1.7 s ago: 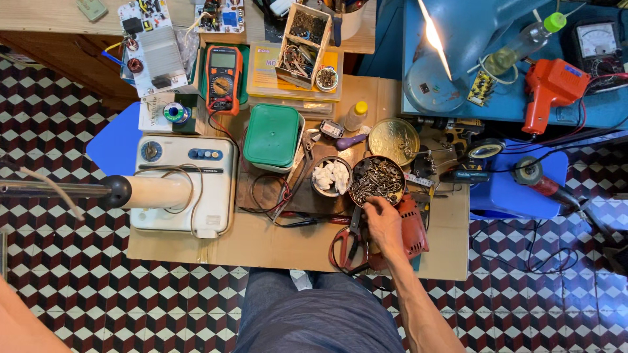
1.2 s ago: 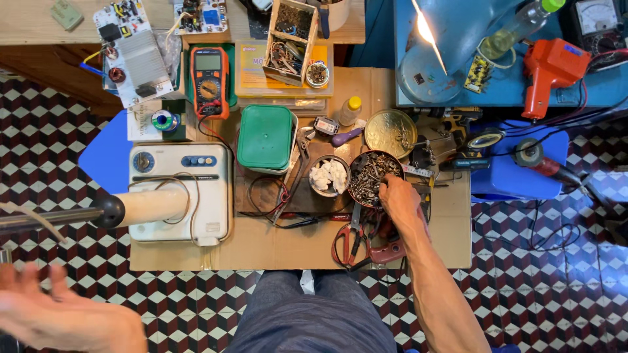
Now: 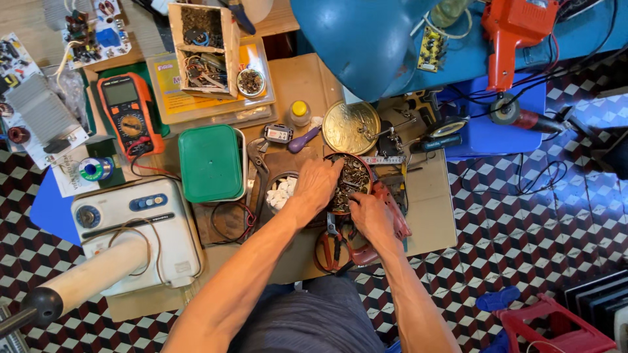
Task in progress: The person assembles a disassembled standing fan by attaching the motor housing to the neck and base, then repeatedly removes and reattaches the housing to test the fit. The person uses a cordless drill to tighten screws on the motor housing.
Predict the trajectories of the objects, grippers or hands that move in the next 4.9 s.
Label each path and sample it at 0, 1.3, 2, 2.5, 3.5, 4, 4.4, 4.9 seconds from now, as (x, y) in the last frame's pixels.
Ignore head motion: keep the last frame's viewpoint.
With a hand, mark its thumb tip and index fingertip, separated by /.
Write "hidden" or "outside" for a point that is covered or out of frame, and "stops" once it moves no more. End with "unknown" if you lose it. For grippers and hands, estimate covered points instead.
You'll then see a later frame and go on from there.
cream standing fan with motor housing, pole and base: (46, 304) (46, 304) (46, 304) (46, 304) outside outside outside outside
left hand: (330, 176)/(338, 161) (331, 196)/(339, 173) (332, 201)/(335, 189) (39, 336)/(56, 316) outside outside outside outside
right hand: (352, 201)/(352, 196) (348, 205)/(349, 194) (351, 197)/(353, 185) (317, 180)/(322, 160) outside outside outside outside

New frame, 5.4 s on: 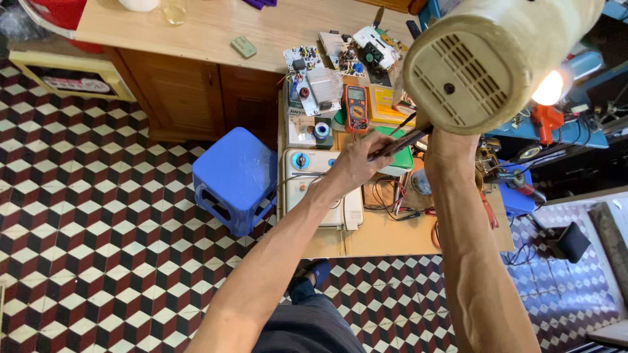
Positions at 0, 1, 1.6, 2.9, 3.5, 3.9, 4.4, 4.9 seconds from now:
cream standing fan with motor housing, pole and base: (397, 145) (367, 180) (373, 179) (389, 185) (382, 184) (388, 186) (381, 186) (382, 187)
left hand: (393, 160)/(391, 145) (417, 144)/(419, 122) (427, 145)/(423, 129) (424, 156)/(437, 135) (425, 154)/(433, 138) (435, 157)/(442, 144) (414, 160)/(429, 141) (419, 162)/(431, 141)
right hand: (435, 93)/(451, 80) (434, 90)/(443, 74) (440, 110)/(453, 83) (367, 245)/(361, 235) (366, 252)/(360, 243) (366, 252)/(360, 244) (367, 249)/(362, 240) (363, 247)/(357, 239)

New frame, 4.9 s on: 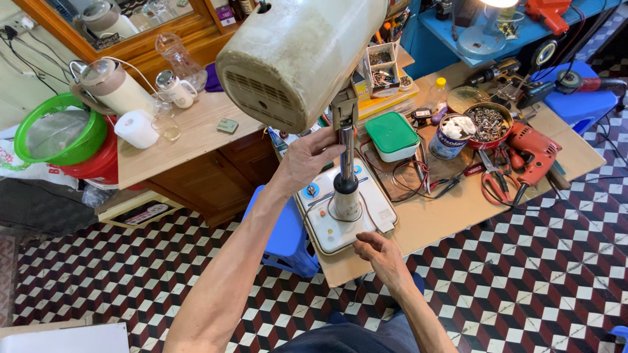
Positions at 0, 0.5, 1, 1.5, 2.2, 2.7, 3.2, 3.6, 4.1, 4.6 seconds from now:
cream standing fan with motor housing, pole and base: (345, 182) (346, 181) (342, 180) (336, 179) (337, 96) (338, 134) (332, 101) (337, 172) (342, 175) (339, 179)
left hand: (341, 149)/(346, 126) (339, 141)/(344, 132) (348, 145)/(347, 136) (350, 138)/(346, 119) (346, 132)/(347, 122) (344, 144)/(339, 127) (338, 136)/(337, 121) (341, 132)/(339, 121) (349, 129)/(347, 117) (349, 133)/(346, 117)
right hand: (359, 243)/(356, 237) (360, 243)/(357, 236) (363, 213)/(361, 205) (335, 100)/(338, 87) (328, 91)/(333, 70) (327, 90)/(337, 62) (319, 96)/(325, 73) (324, 98)/(330, 72) (326, 97)/(335, 67) (335, 94)/(338, 74)

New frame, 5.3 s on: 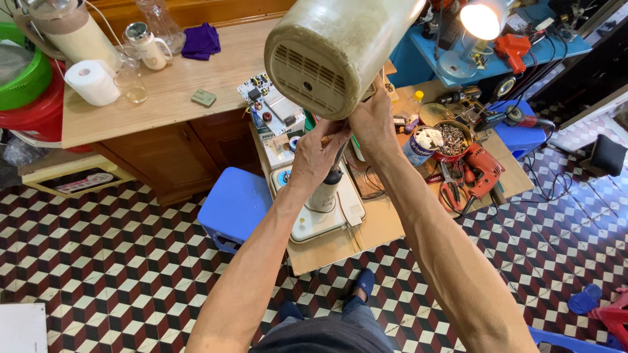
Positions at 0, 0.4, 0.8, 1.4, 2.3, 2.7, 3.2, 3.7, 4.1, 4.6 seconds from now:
cream standing fan with motor housing, pole and base: (333, 176) (336, 170) (341, 165) (345, 175) (344, 168) (373, 165) (401, 150) (393, 146) (393, 144) (391, 154)
left hand: (348, 132)/(343, 116) (346, 129)/(339, 112) (348, 140)/(338, 121) (346, 188)/(321, 176) (337, 199)/(330, 180) (351, 202)/(349, 174) (382, 178)/(374, 162) (381, 165)/(371, 153) (387, 159)/(378, 136) (383, 170)/(375, 155)
right hand: (335, 93)/(346, 65) (332, 94)/(342, 68) (338, 97)/(351, 60) (327, 97)/(347, 64) (405, 71)/(407, 72) (483, 91)/(478, 98) (482, 105)/(480, 108) (458, 113)/(458, 115) (453, 115)/(453, 118) (446, 125)/(446, 129)

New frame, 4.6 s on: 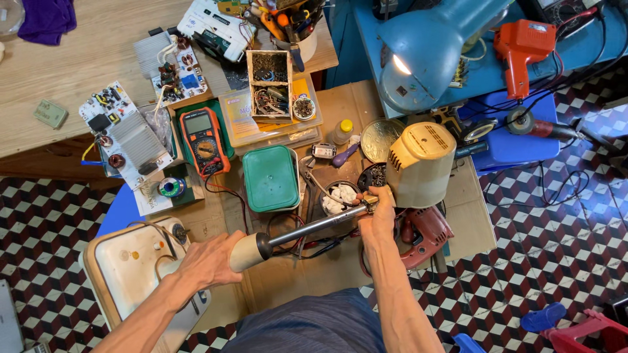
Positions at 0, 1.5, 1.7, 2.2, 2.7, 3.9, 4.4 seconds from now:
cream standing fan with motor housing, pole and base: (263, 246) (259, 235) (259, 234) (260, 231) (262, 229) (261, 233) (258, 259)
left hand: (238, 278)/(242, 244) (347, 209)/(345, 200) (346, 208)/(339, 200) (348, 206)/(340, 196) (349, 206)/(339, 196) (333, 215)/(334, 201) (309, 246)/(300, 228)
right hand: (372, 186)/(373, 190) (364, 177)/(363, 181) (363, 177)/(359, 182) (362, 178)/(357, 183) (366, 176)/(361, 182) (406, 301)/(401, 295) (419, 307)/(414, 291)

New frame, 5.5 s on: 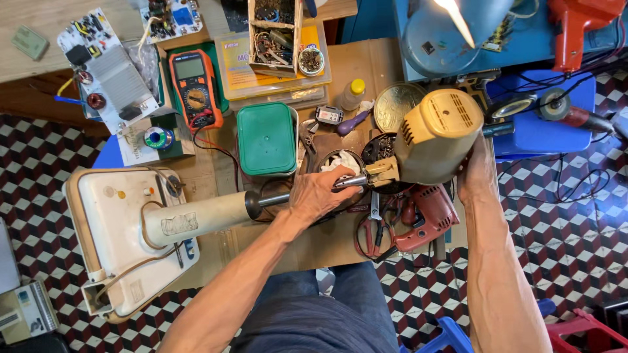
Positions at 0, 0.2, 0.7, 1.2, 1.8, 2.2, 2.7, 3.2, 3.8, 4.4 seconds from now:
cream standing fan with motor housing, pole and base: (252, 204) (254, 203) (252, 203) (253, 201) (249, 203) (259, 208) (279, 221) (279, 223) (271, 224) (261, 214)
red electric drill: (435, 209) (435, 209) (435, 209) (435, 209) (435, 209) (428, 209) (426, 208) (467, 236) (471, 237) (483, 241)
left hand: (356, 190)/(349, 176) (354, 184)/(348, 175) (353, 187)/(347, 176) (354, 189)/(347, 177) (360, 189)/(349, 182) (362, 189)/(352, 177) (385, 191)/(374, 162) (381, 190)/(373, 164) (386, 192)/(377, 166) (388, 195)/(381, 168)
right hand: (477, 127)/(457, 123) (476, 128)/(459, 123) (482, 134)/(461, 129) (483, 140)/(460, 132) (473, 145)/(453, 139) (421, 227)/(435, 231) (419, 229)/(417, 225) (472, 262)/(458, 255) (457, 253)/(450, 260) (457, 252)/(473, 262)

